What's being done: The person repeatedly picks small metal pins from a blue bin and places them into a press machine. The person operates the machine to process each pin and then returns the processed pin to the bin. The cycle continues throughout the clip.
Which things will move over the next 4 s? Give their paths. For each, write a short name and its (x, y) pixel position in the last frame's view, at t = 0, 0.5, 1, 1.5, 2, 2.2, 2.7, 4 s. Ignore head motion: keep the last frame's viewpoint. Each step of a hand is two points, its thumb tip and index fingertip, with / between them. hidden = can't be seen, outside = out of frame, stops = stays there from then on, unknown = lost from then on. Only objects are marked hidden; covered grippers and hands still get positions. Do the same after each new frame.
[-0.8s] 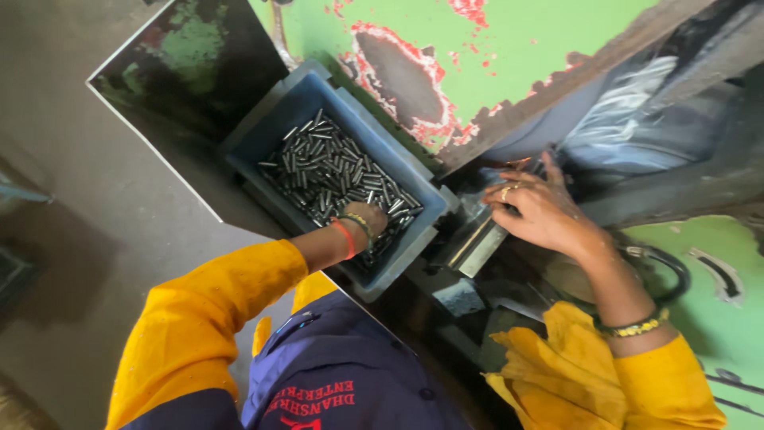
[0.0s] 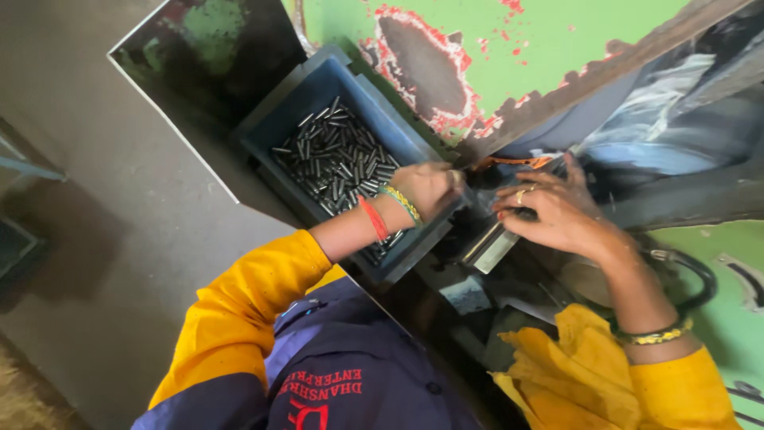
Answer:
left hand: (455, 192)/(458, 188) (403, 203)/(401, 203) (498, 224)/(492, 215) (469, 196)/(479, 194) (401, 201)/(401, 198) (401, 199)/(403, 196) (486, 232)/(483, 220) (471, 228)/(468, 212)
right hand: (506, 225)/(501, 211) (508, 220)/(502, 210) (516, 205)/(507, 199) (503, 225)/(501, 207) (512, 219)/(507, 210) (513, 215)/(509, 207) (516, 207)/(512, 198) (519, 212)/(511, 206)

